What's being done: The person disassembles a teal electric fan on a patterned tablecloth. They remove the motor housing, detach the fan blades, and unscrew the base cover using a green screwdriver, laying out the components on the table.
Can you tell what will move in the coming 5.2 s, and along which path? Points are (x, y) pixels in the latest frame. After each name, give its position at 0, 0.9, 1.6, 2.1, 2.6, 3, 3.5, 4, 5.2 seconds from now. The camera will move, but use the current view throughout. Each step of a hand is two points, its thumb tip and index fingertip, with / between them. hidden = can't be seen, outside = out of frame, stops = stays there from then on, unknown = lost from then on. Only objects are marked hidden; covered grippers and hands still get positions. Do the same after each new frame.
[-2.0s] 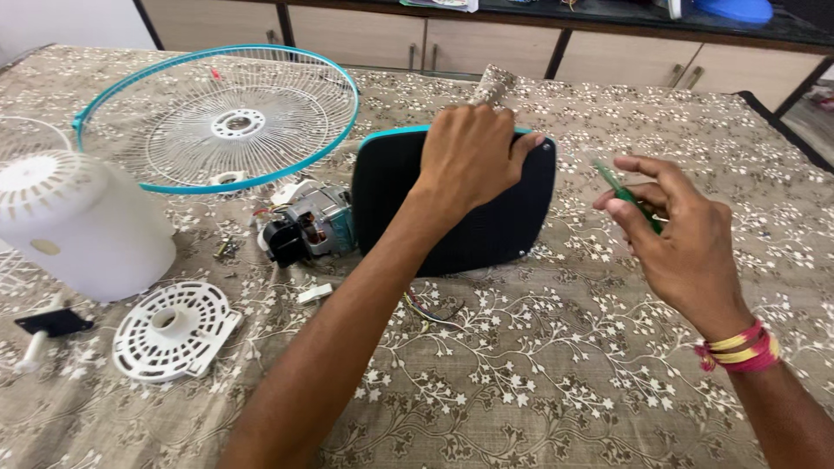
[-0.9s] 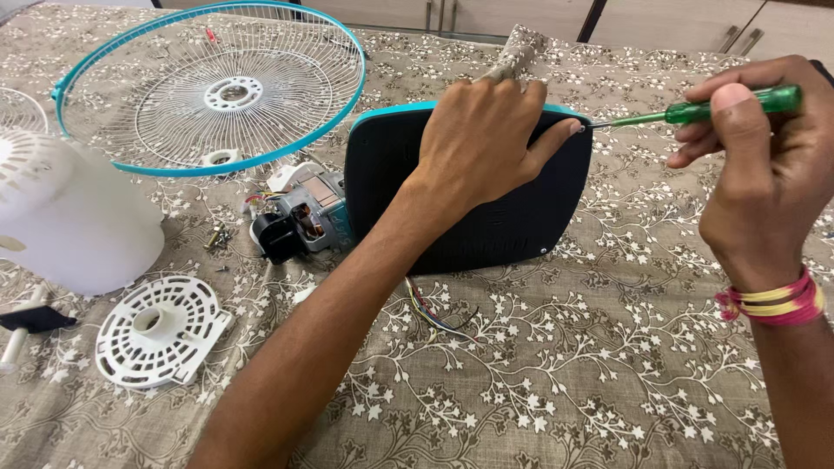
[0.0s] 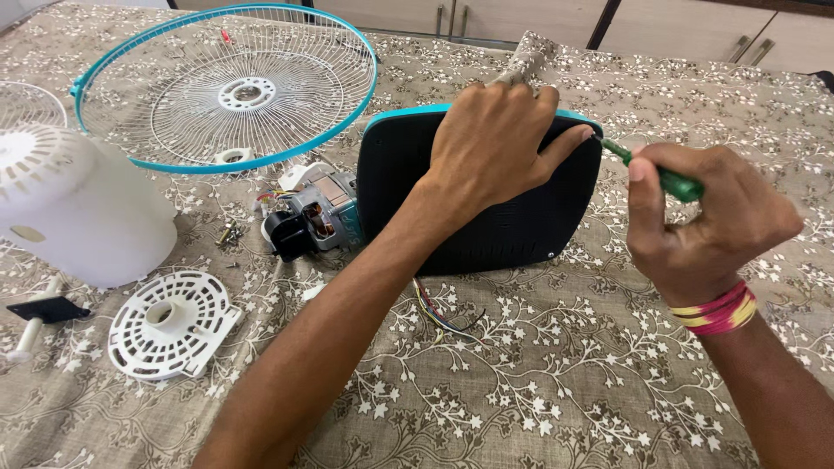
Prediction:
black and teal fan base: (478, 191) (436, 195) (341, 207) (319, 188) (340, 198) (353, 204) (359, 205) (357, 205) (364, 200)
green screwdriver: (649, 169) (624, 189) (529, 52) (464, 24) (457, 51) (473, 88) (512, 121) (513, 98) (466, 98)
left hand: (592, 133)/(527, 123) (560, 143)/(495, 151) (412, 17)/(364, 103) (360, 2)/(328, 83) (408, 30)/(367, 105) (426, 46)/(377, 112) (447, 99)/(382, 122) (439, 97)/(383, 123) (439, 89)/(388, 114)
right hand: (647, 158)/(650, 159) (613, 192)/(619, 187) (524, 33)/(524, 32) (439, 26)/outside (440, 63)/outside (437, 113)/(470, 72) (502, 116)/(540, 106) (497, 103)/(546, 83) (451, 123)/(475, 92)

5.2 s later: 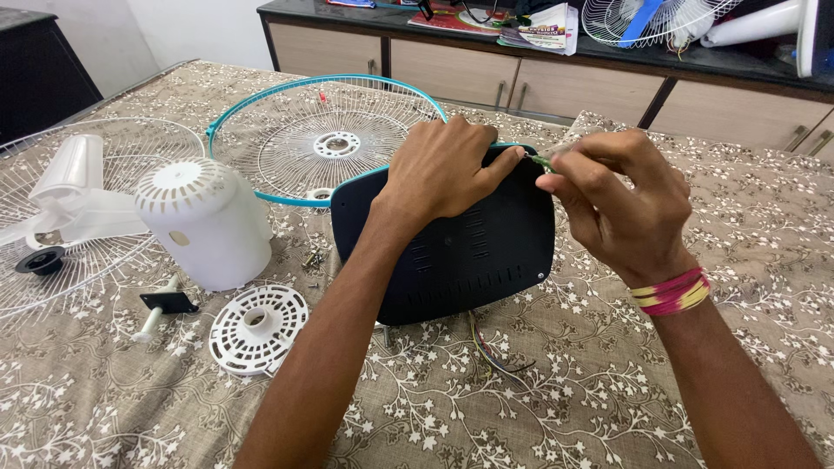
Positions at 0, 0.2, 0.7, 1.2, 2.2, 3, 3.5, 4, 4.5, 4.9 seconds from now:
black and teal fan base: (443, 236) (444, 236) (445, 237) (446, 234) (445, 240) (442, 239) (442, 241) (443, 242) (442, 241) (453, 249)
green screwdriver: (550, 164) (571, 163) (571, 155) (580, 145) (572, 158) (573, 164) (576, 167) (564, 182) (561, 162) (588, 179)
left hand: (519, 153)/(470, 168) (520, 153)/(472, 166) (520, 154)/(476, 163) (519, 158)/(520, 136) (516, 166)/(531, 148) (510, 166)/(530, 157) (512, 168)/(521, 159) (514, 168)/(522, 157) (513, 169)/(527, 157) (536, 188)/(534, 191)
right hand: (535, 182)/(558, 161) (547, 169)/(573, 149) (561, 170)/(580, 135) (579, 144)/(590, 122) (564, 170)/(589, 143) (570, 168)/(572, 158) (587, 164)/(589, 149) (558, 182)/(572, 175) (582, 157)/(565, 145) (550, 181)/(564, 146)

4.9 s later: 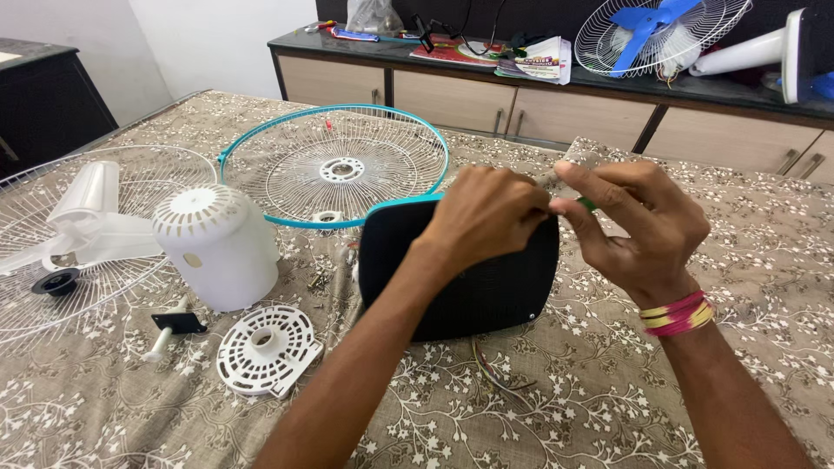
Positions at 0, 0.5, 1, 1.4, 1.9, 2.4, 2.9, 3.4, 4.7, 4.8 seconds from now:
green screwdriver: (585, 202) (606, 214) (603, 235) (603, 244) (591, 249) (602, 239) (606, 243) (592, 232) (543, 327) (543, 327)
left hand: (536, 209)/(534, 212) (546, 231)/(548, 218) (537, 225)/(545, 205) (544, 233)/(547, 204) (546, 229)/(553, 203) (545, 230)/(545, 213) (543, 229)/(548, 204) (543, 230)/(555, 201) (534, 222)/(531, 193) (535, 222)/(532, 193)
right hand: (549, 204)/(561, 172) (595, 217)/(614, 196) (606, 252)/(626, 243) (600, 259)/(620, 251) (588, 269)/(599, 268) (595, 253)/(613, 235) (604, 258)/(595, 247) (603, 248)/(608, 235) (557, 216)/(566, 214) (555, 216)/(567, 213)

